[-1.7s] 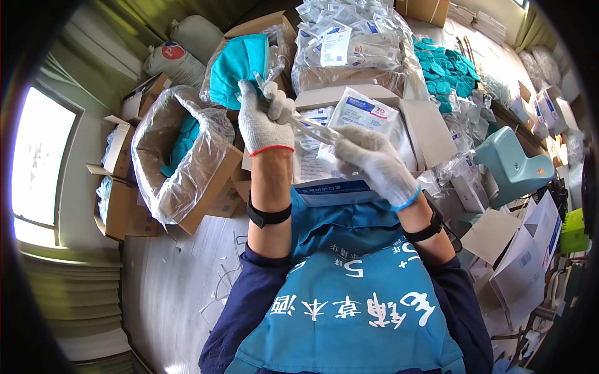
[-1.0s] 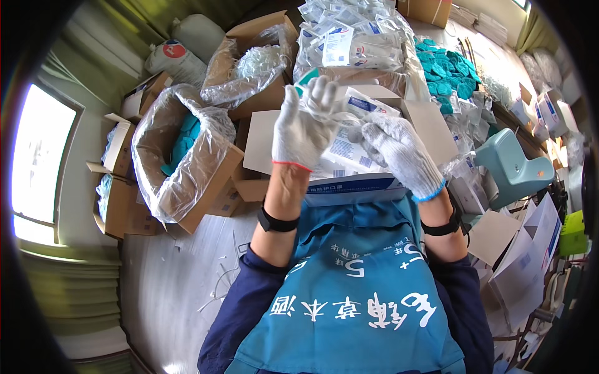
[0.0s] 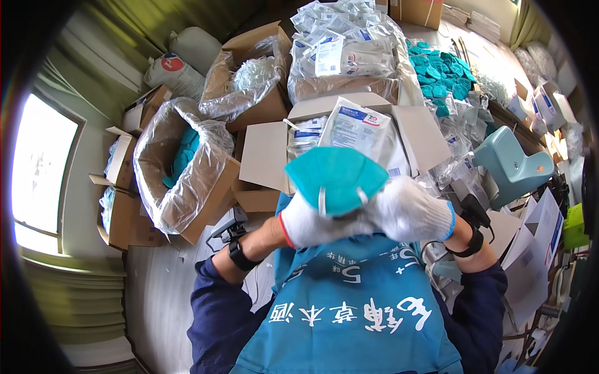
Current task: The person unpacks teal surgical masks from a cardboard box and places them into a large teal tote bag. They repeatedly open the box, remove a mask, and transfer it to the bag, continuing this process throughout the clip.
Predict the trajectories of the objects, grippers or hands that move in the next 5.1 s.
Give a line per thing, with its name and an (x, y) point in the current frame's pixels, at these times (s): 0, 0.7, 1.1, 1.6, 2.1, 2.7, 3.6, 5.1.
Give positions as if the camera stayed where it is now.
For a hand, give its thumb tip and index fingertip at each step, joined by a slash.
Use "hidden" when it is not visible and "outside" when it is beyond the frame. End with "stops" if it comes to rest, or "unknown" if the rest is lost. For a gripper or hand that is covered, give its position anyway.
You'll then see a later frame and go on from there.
teal folded mask: (336, 178) (253, 200) (249, 197) (268, 140) (302, 135) (325, 142) (372, 215) (307, 204)
white elastic mask strap: hidden hidden hidden (287, 215) (306, 204) (300, 184) (213, 178) (237, 180)
left hand: (366, 233)/(375, 194) (289, 216)/(290, 217) (290, 214)/(291, 206) (300, 180)/(298, 167) (291, 158)/(298, 153) (320, 186)/(294, 146) (199, 186)/(200, 188) (207, 170)/(211, 191)
right hand: (373, 218)/(358, 205) (370, 95)/(362, 101) (249, 130)/(266, 138) (285, 146)/(278, 141) (293, 154)/(288, 135) (310, 167)/(304, 148) (361, 232)/(353, 200) (304, 238)/(299, 230)

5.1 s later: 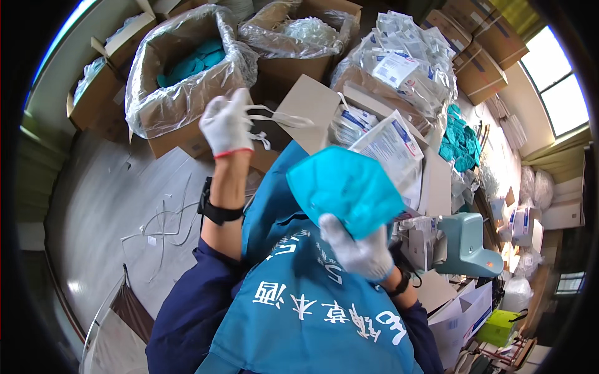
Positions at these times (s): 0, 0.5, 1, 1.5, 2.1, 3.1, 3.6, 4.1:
teal folded mask: (344, 190) outside hidden hidden hidden hidden hidden hidden
white elastic mask strap: (267, 119) (249, 138) (254, 112) (307, 82) (360, 101) hidden hidden hidden
white printed mask pouch: (388, 147) (388, 147) (388, 147) (388, 147) (405, 148) (394, 156) (409, 180) (402, 186)
left hand: (241, 89)/(232, 112) (227, 105)/(233, 132) (217, 38)/(228, 70) (265, 10)/(263, 38) (358, 103)/(345, 95) (411, 130)/(405, 127) (429, 171)/(433, 166) (416, 226)/(421, 211)
right hand: (321, 221)/(321, 210) outside (287, 35)/(234, 74) (329, 114)/(311, 125) (418, 155)/(411, 153) (440, 168)/(445, 158) (443, 167)/(450, 172) (411, 149)/(414, 158)

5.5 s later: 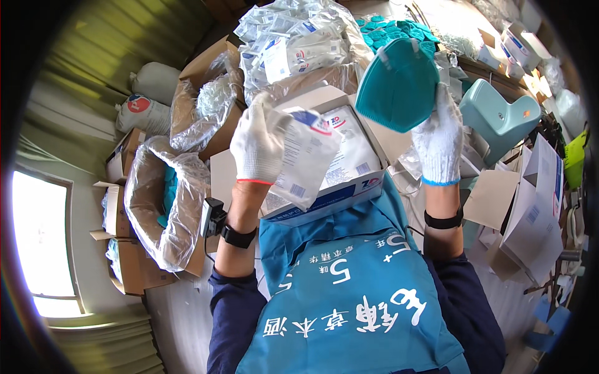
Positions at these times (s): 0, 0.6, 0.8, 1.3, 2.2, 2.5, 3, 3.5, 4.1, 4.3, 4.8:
white and blue cardboard mask box: (318, 164) (314, 161) (318, 156) (402, 129) (393, 157) stops
white printed mask pouch: (304, 157) (290, 166) (305, 171) (396, 129) hidden hidden hidden hidden hidden hidden hidden
teal folded mask: (397, 86) (236, 145) (251, 157) (337, 70) (329, 135) (331, 143) (321, 141) (303, 144) (301, 152) (324, 165) (334, 162)
white elastic mask straps: (400, 54) (387, 70) (383, 76) (374, 87) (358, 157) (355, 160) (351, 168) (327, 170) (348, 195) (353, 180) (369, 209)
left hand: (282, 113)/(271, 100) (229, 160)/(233, 157) (247, 172)/(253, 172) (327, 86)/(331, 89) (323, 151)/(330, 154) (325, 158)/(331, 162) (323, 152)/(326, 157) (307, 154)/(307, 149) (305, 161)/(303, 153) (334, 165)/(334, 161) (315, 173)/(337, 196)
right hand: (446, 91)/(426, 77) (370, 144)/(381, 142) (375, 160)/(382, 160) (454, 165)/(446, 154) (422, 169)/(422, 168) (407, 157)/(403, 154) (343, 160)/(338, 157) (330, 170)/(332, 165) (339, 157)/(333, 178) (351, 131)/(345, 137) (358, 122)/(339, 126)

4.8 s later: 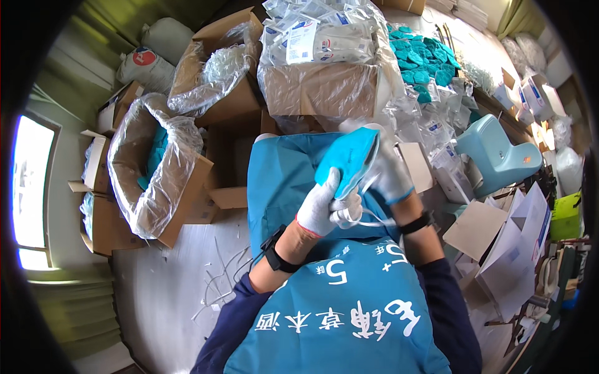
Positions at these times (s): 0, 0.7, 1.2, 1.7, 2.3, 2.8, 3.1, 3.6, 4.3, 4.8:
teal folded mask: (348, 161) (309, 139) (348, 161) (179, 146) (183, 138) (170, 135) hidden hidden hidden hidden
white elastic mask straps: (370, 217) (320, 185) (364, 145) (398, 171) (356, 158) (355, 173) (365, 174) (364, 177) (373, 188) (347, 188)
left hand: (326, 168)/(342, 197) (310, 149)/(307, 142) (353, 192)/(350, 192) (191, 146)/(192, 151) (188, 141)/(191, 142) (148, 149)/(161, 146) (167, 141)/(173, 135) (346, 178)/(349, 179) (357, 209)/(352, 220) (331, 200)/(322, 213)
right hand: (379, 127)/(356, 125) (334, 160)/(330, 175) (368, 118)/(370, 128) (412, 142)/(403, 146) (379, 127)/(369, 132) (373, 137)/(361, 141) (382, 124)/(368, 133) (383, 120)/(371, 128) (405, 127)/(395, 130) (385, 148)/(385, 130)

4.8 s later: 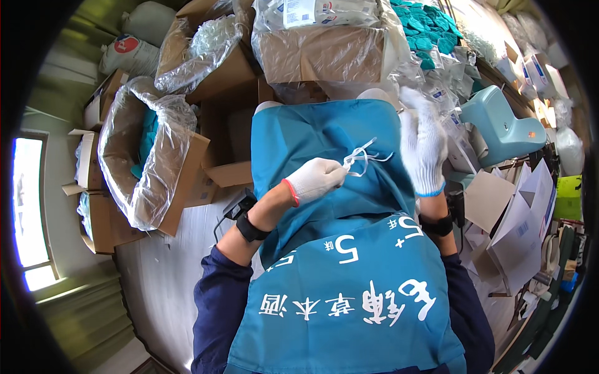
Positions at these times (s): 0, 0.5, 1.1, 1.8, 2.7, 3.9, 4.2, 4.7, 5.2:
white elastic mask straps: (362, 157) (344, 192) (386, 159) (303, 110) hidden hidden hidden hidden (352, 123)
stack of packaged masks: hidden hidden hidden hidden (388, 141) (389, 144) (394, 144) (410, 129) (394, 90)
left hand: (346, 171)/(336, 186) (335, 199)/(339, 201) (225, 148)/(222, 145) (288, 95)/(298, 93) (285, 100)/(281, 103) (282, 96)/(280, 99) (283, 96)/(279, 99) (284, 91)/(280, 96) (339, 99)/(332, 76)
right hand: (403, 114)/(404, 95) (341, 186)/(350, 204) (414, 126)/(422, 146) (328, 91)/(316, 92) (394, 153)/(405, 139) (389, 134)/(395, 145) (398, 142)/(404, 149) (419, 132)/(424, 133) (421, 95)/(416, 85)

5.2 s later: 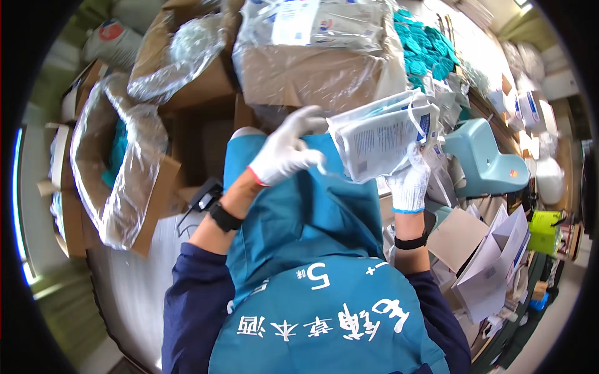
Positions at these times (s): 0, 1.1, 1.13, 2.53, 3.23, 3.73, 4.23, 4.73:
white elastic mask straps: (332, 173) (288, 205) (277, 199) hidden hidden hidden hidden hidden
stack of packaged masks: (384, 136) (345, 201) (343, 201) (288, 209) (266, 219) stops
white printed mask pouch: hidden hidden hidden (294, 232) (294, 244) (310, 261) (286, 255) (280, 247)
left hand: (323, 155)/(318, 117) (248, 207)/(250, 209) (233, 197)/(235, 199) (292, 212)/(283, 198) (306, 226)/(305, 223) (326, 287)/(320, 287) (289, 230)/(283, 223) (279, 219)/(272, 213)
right hand: (412, 146)/(408, 130) (374, 189)/(372, 169) (370, 191)/(370, 168) (330, 208)/(333, 189) (309, 208)/(317, 208) (288, 221)/(296, 217) (293, 186)/(289, 179) (284, 189)/(282, 183)

